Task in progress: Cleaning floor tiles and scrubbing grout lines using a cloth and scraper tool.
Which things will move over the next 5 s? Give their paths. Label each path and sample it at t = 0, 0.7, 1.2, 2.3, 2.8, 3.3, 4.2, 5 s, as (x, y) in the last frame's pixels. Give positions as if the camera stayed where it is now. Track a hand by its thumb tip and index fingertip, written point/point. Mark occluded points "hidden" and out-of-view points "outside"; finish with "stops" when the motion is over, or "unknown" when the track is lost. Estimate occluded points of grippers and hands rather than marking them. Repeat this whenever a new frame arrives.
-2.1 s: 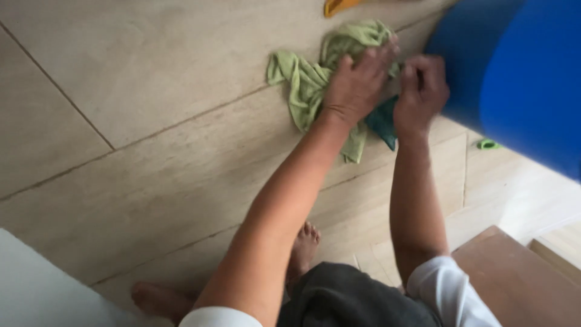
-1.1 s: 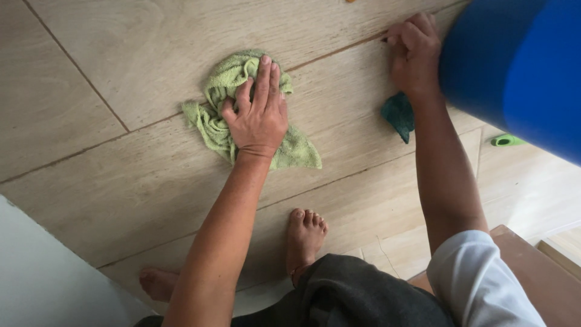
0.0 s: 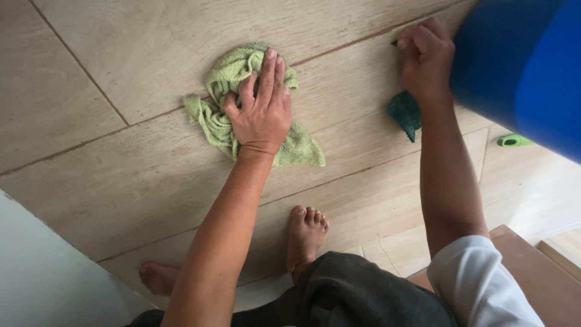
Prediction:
light green cloth: (237, 104) (235, 103) (357, 73) (150, 160) (151, 161) (155, 159) (152, 157) (310, 69)
small metal scraper blade: (394, 43) (398, 36) (452, 56) (352, 35) (352, 36) (365, 26) (368, 25) (437, 22)
left hand: (282, 85)/(277, 56) (282, 85)/(276, 57) (411, 81)/(436, 47) (168, 135)/(147, 116) (170, 135)/(148, 116) (166, 135)/(144, 116) (164, 138)/(143, 115) (361, 62)/(372, 23)
right hand: (409, 43)/(402, 42) (415, 42)/(408, 41) (455, 57)/(454, 58) (366, 38)/(362, 36) (366, 39)/(363, 37) (373, 26)/(373, 26) (376, 31)/(374, 31) (450, 24)/(443, 33)

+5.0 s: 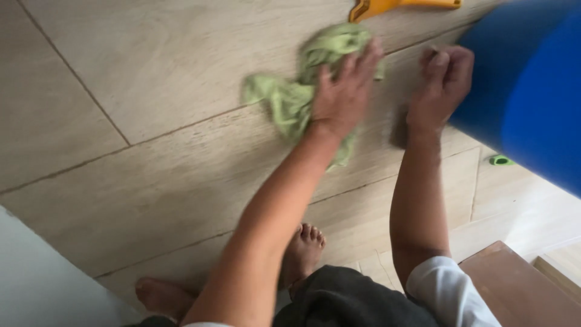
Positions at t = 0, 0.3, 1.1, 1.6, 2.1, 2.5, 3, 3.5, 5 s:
light green cloth: (310, 89) (291, 97) (175, 172) (176, 172) (174, 172) (176, 170) (175, 169) (173, 170) (193, 173)
small metal scraper blade: (433, 49) (428, 21) (381, 49) (378, 50) (378, 49) (390, 45) (377, 49) (380, 49) (397, 48)
left hand: (361, 83)/(371, 47) (334, 94)/(339, 63) (183, 148)/(165, 129) (184, 149)/(166, 130) (183, 148)/(164, 129) (184, 148)/(166, 129) (183, 148)/(165, 129) (183, 148)/(165, 129) (224, 159)/(216, 140)
right hand: (446, 51)/(439, 59) (435, 19)/(431, 28) (390, 47)/(390, 50) (392, 48)/(388, 49) (389, 48)/(387, 52) (397, 47)/(396, 52) (385, 47)/(386, 52) (392, 48)/(391, 53) (403, 50)/(404, 52)

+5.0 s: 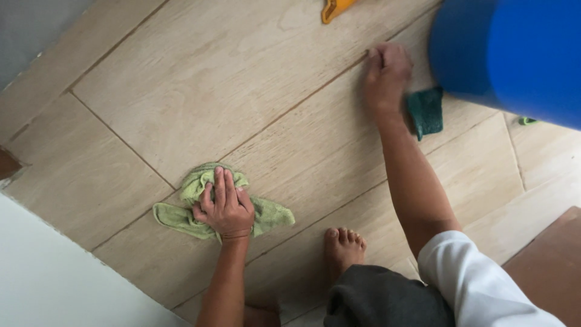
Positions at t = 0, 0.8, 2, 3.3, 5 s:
light green cloth: (213, 203) (215, 202) (214, 202) (280, 147) (218, 224)
small metal scraper blade: (368, 52) (369, 55) (368, 53) (386, 13) hidden
left hand: (236, 186)/(227, 172) (237, 186)/(227, 172) (237, 185)/(228, 171) (320, 150)/(321, 129) (248, 211)/(241, 193)
right hand: (373, 52)/(376, 53) (376, 55)/(378, 58) (377, 51)/(379, 54) (390, 12)/(393, 15) unknown

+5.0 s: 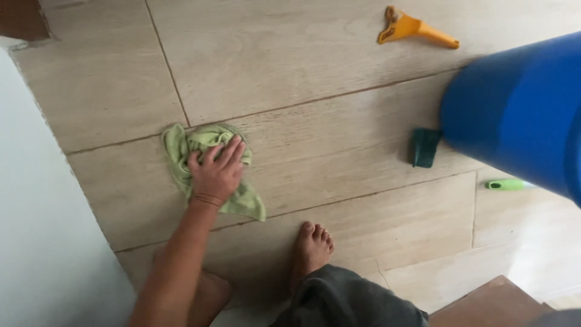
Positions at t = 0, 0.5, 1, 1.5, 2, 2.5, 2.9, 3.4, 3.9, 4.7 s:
light green cloth: (209, 163) (203, 162) (278, 118) (289, 126) (271, 135) stops
small metal scraper blade: hidden hidden hidden (397, 91) (390, 78) (385, 75) (384, 76) (386, 76) (367, 71) (361, 71)
left hand: (240, 164)/(241, 143) (222, 180)/(232, 140) (335, 100)/(343, 74) (337, 154)/(352, 139) (318, 158)/(331, 142) stops

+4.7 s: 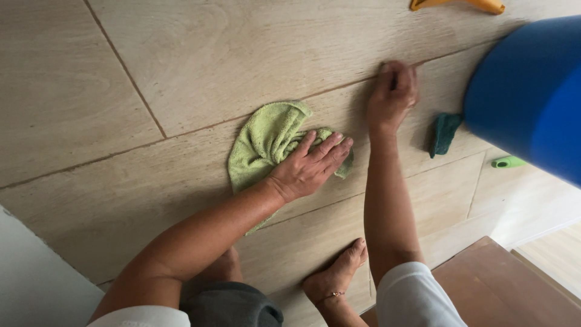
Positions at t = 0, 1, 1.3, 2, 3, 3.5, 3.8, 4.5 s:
light green cloth: (274, 144) (271, 144) (272, 143) (269, 143) (244, 176) stops
small metal scraper blade: (382, 64) (390, 59) (392, 59) (384, 59) (425, 69) (419, 69) (422, 65) (413, 75)
left hand: (332, 168)/(344, 146) (332, 169)/(344, 147) (332, 169)/(344, 147) (330, 169)/(342, 147) (292, 171)/(300, 148) (282, 172)/(291, 150) stops
right hand: (389, 67)/(388, 68) (397, 63)/(395, 63) (399, 61)/(397, 63) (391, 63)/(390, 63) (429, 70)/(432, 73) (422, 70)/(424, 74) (428, 69)/(425, 72) (420, 76)/(420, 81)

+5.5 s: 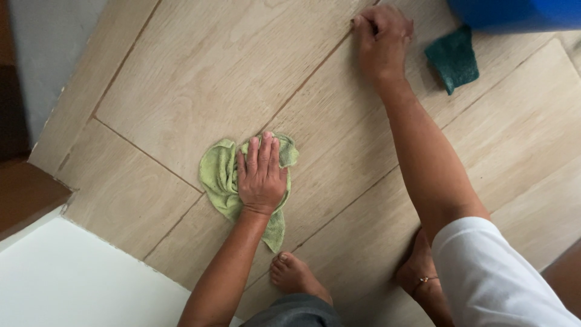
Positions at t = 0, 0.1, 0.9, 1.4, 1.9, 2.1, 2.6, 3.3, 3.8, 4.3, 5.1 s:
light green cloth: (241, 180) (241, 179) (240, 179) (240, 178) (241, 178) (240, 178) (240, 177) (239, 174) (240, 174) (237, 175) (235, 166)
small metal scraper blade: (353, 21) (345, 27) (349, 22) (345, 26) (344, 29) (349, 22) hidden hidden (316, 66) (317, 66) (347, 71)
left hand: (281, 161)/(273, 138) (281, 161)/(273, 138) (281, 162)/(273, 139) (281, 161)/(274, 138) (281, 160)/(274, 138) (281, 160)/(274, 137) (282, 160)/(274, 136) (281, 158)/(273, 133) (283, 159)/(275, 133) (284, 160)/(274, 133) (282, 134)/(264, 107)
right hand: (358, 25)/(359, 26) (357, 25)/(357, 25) (357, 21)/(359, 25) (357, 23)/(358, 26) (357, 26)/(356, 29) (355, 26)/(354, 29) (404, 5)/outside outside (324, 60)/(327, 63) (323, 62)/(327, 65) (353, 67)/(355, 74)

